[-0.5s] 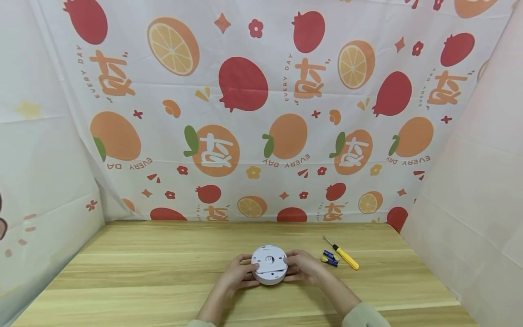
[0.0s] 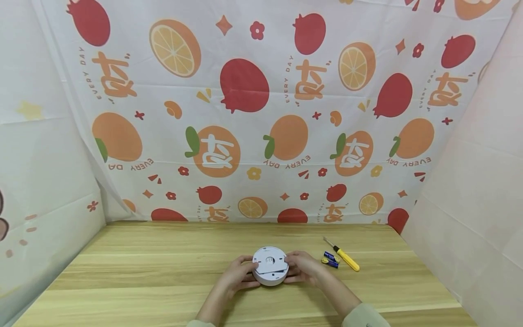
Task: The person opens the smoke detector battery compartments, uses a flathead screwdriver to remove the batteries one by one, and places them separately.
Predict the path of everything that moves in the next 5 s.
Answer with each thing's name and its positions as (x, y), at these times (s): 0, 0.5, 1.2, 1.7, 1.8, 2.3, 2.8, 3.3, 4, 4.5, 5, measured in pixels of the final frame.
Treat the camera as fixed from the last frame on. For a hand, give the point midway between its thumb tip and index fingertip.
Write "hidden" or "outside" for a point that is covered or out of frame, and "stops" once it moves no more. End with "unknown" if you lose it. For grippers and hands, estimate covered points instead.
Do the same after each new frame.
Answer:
right hand: (270, 261) (270, 260) (270, 261) (269, 261) (269, 261) (266, 254) (259, 265) (258, 266) (268, 264) stops

